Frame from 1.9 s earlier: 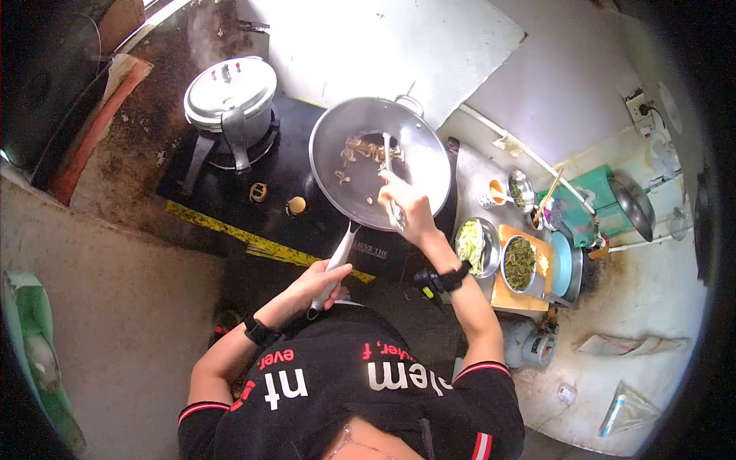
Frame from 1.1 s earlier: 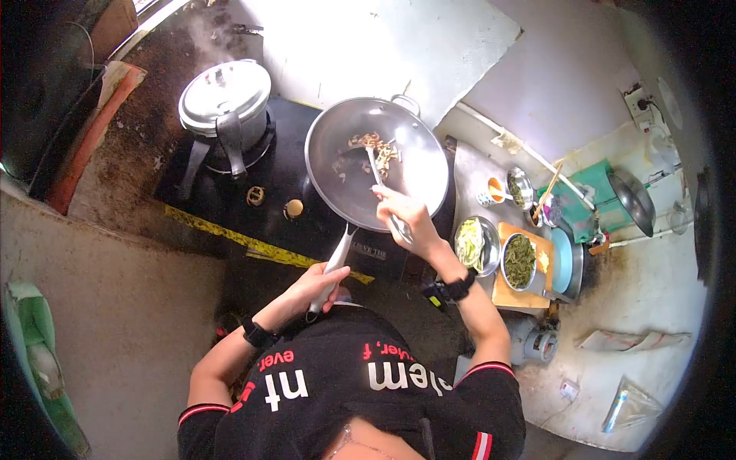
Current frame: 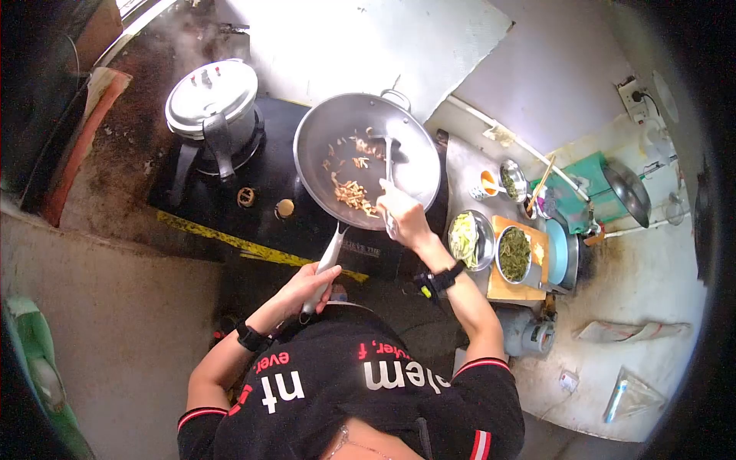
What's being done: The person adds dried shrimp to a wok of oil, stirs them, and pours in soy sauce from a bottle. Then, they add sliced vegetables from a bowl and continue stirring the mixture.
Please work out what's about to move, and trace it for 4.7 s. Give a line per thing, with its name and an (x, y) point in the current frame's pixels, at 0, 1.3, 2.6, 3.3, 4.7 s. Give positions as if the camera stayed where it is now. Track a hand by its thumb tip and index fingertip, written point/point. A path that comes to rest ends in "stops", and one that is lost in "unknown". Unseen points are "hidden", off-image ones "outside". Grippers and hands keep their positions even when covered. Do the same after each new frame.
metal spatula: (389, 178) (383, 214) (380, 194) (385, 177) (379, 205)
dried shrimp: (357, 187) (361, 167) (368, 166) (360, 180) (359, 164)
left hand: (339, 268)/(331, 280) (335, 279)/(333, 283) (329, 284)/(328, 282) (328, 287)/(326, 284) (314, 289)/(314, 296)
right hand: (385, 207)/(385, 202) (397, 250)/(400, 246) (389, 227)/(389, 225) (379, 207)/(379, 204) (387, 235)/(388, 234)

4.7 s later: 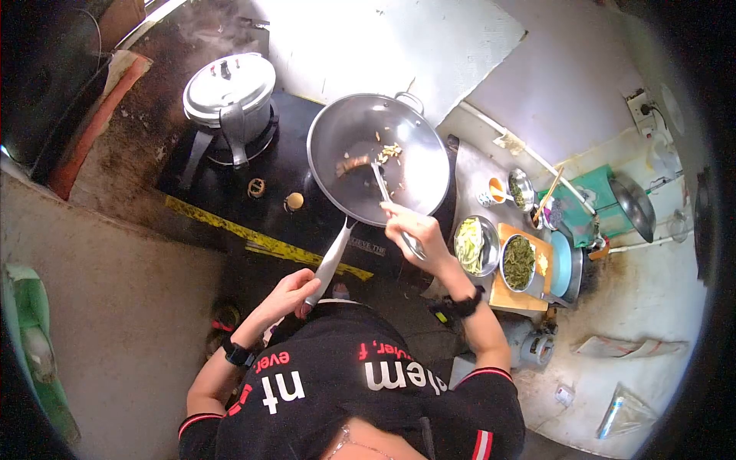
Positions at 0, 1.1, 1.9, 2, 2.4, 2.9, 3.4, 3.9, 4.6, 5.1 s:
metal spatula: (388, 201) (402, 160) (406, 179) (409, 194) (409, 210) (418, 227) (392, 181) (413, 222) (374, 185) (401, 181)
dried shrimp: (370, 160) (371, 162) (369, 172) (370, 174) (364, 173) (372, 180) (369, 169) (364, 169) (368, 159) (373, 165)
left hand: (318, 281)/(317, 289) (324, 291)/(319, 290) (321, 292)/(317, 294) (320, 291)/(317, 293) (301, 289)/(303, 295) (305, 288)/(307, 295) (285, 293)/(289, 303) (271, 293)/(277, 303) (274, 289)/(281, 299) (280, 282)/(285, 294)
right hand: (393, 232)/(395, 230) (391, 190)/(391, 189) (390, 203)/(391, 198) (399, 218)/(400, 214) (404, 239)/(404, 237) (418, 261)/(420, 258) (389, 199)/(388, 195) (429, 253)/(432, 250) (389, 216)/(388, 213) (407, 209)/(405, 207)

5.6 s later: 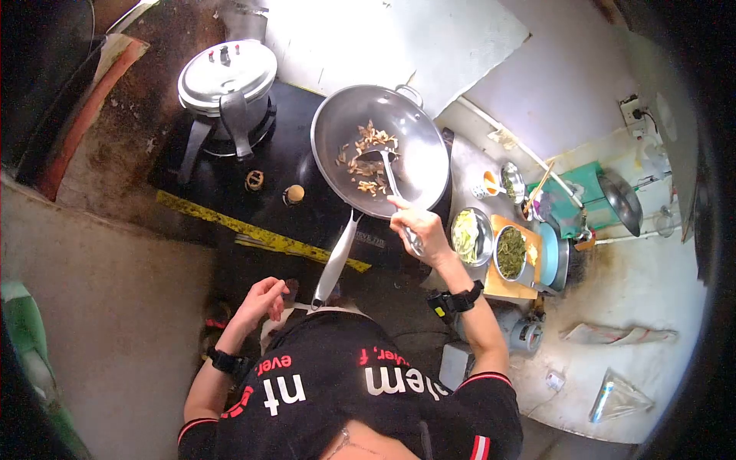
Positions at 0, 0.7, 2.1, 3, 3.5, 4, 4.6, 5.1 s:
metal spatula: (396, 193) (462, 206) hidden (453, 282) (431, 202) (469, 167) (453, 189) (456, 189)
soy sauce bottle with red cap and yellow label: (216, 315) (216, 315) (225, 315) (283, 393) (274, 303) (292, 235) (293, 204) (290, 200)
left hand: (282, 281)/(285, 294) (329, 332)/(327, 340) (234, 317)/(231, 318) (278, 397)/(279, 393) (284, 307)/(280, 319) (335, 207)/(319, 224) (355, 177)/(332, 181) (352, 175)/(330, 180)
right hand: (399, 226)/(399, 222) (422, 194)/(421, 191) (350, 315)/(350, 314) (313, 405)/(292, 408) (448, 232)/(434, 215) (475, 183)/(475, 179) (470, 195)/(470, 193) (466, 195)/(466, 193)

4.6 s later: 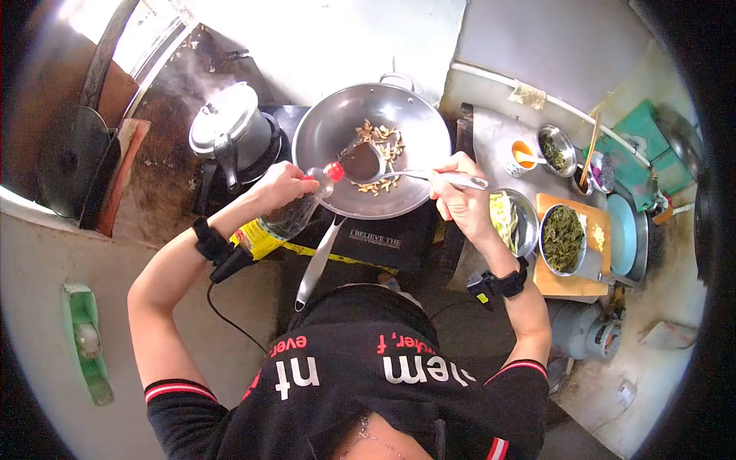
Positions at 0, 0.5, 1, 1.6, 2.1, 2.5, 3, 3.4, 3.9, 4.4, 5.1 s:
metal spatula: (412, 174) (411, 173) (413, 173) (413, 175) (412, 176) (410, 176) (417, 164) (419, 186) (411, 139) (380, 141) (407, 147)
soy sauce bottle with red cap and yellow label: (282, 217) (282, 214) (281, 210) (279, 209) (277, 208) (278, 209) (284, 218) (273, 244) (275, 267) (277, 275) (283, 294)
dried shrimp: (382, 154) (382, 154) (382, 154) (382, 154) (382, 154) (382, 154) (382, 154) (382, 154) (382, 154) (376, 165) (372, 168)
left hand: (316, 184)/(301, 192) (319, 182)/(300, 191) (321, 181)/(301, 189) (319, 180)/(297, 188) (317, 179)/(296, 186) (317, 181)/(296, 188) (309, 182)/(293, 198) (273, 215)/(269, 232) (266, 247)/(261, 263) (266, 263)/(263, 278) (266, 288)/(269, 301)
right hand: (433, 176)/(437, 174) (424, 177)/(428, 175) (425, 177)/(430, 177) (425, 178)/(430, 178) (424, 180)/(428, 179) (423, 178)/(426, 178) (427, 168)/(429, 166) (436, 186)/(437, 188) (417, 135)/(419, 138) (412, 176)/(387, 163) (430, 174)/(410, 163)

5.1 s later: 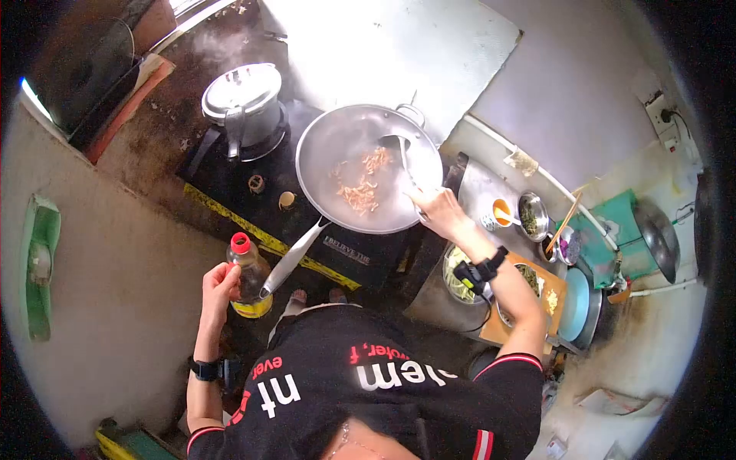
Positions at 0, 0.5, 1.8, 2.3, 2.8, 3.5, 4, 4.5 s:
metal spatula: (408, 175) (388, 215) (373, 208) (373, 208) (373, 208) (373, 208) (405, 185) (391, 197)
soy sauce bottle with red cap and yellow label: (248, 278) (229, 293) (188, 343) (228, 315) (232, 314) hidden hidden hidden
dried shrimp: (365, 185) (363, 171) (347, 182) (347, 182) (347, 182) (347, 182) (371, 186) (367, 193)
left hand: (238, 266)/(237, 280) (221, 282)/(219, 295) (194, 347)/(189, 351) (231, 317)/(231, 318) (236, 318)/(236, 315) (252, 261)/(280, 281) (325, 275)/(319, 279) (320, 273)/(316, 275)
right hand: (421, 204)/(407, 190) (409, 260)/(410, 255) (190, 348)/(190, 335) (233, 310)/(238, 298) (362, 350)/(363, 343) (398, 285)/(407, 277) (410, 213)/(414, 187) (397, 232)/(398, 211)

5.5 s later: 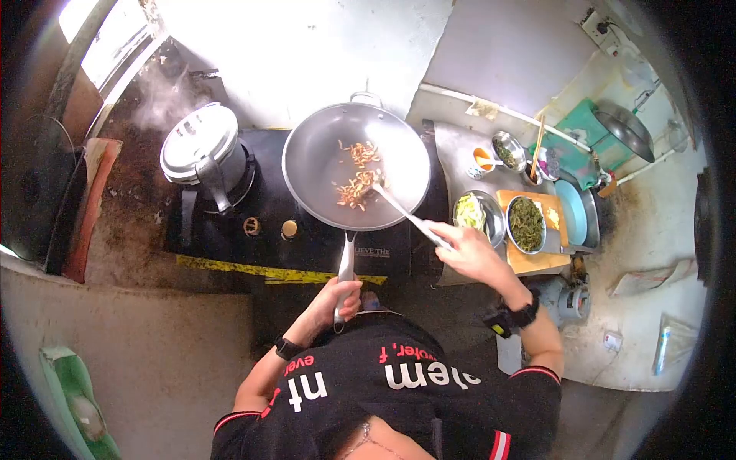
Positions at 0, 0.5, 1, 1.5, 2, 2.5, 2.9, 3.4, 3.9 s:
metal spatula: (405, 213) (386, 176) (398, 175) (427, 202) (385, 192) (396, 207) stops
steel bowl for sliced pale green vegetables: (478, 219) (478, 219) (478, 219) (478, 219) (478, 219) (478, 219) (473, 221) (467, 163) (381, 119)
sliced pale green vegetables: (468, 214) (468, 214) (468, 214) (468, 214) (468, 214) (468, 214) (462, 220) (452, 164) (343, 161)
right hand: (440, 250)/(426, 222) (400, 204)/(400, 189) (410, 199)/(410, 192) (464, 231)/(448, 213) (416, 219)/(405, 197) (444, 242)/(444, 243) (490, 239)/(490, 236) (498, 179)/(490, 177) (389, 137)/(411, 114)

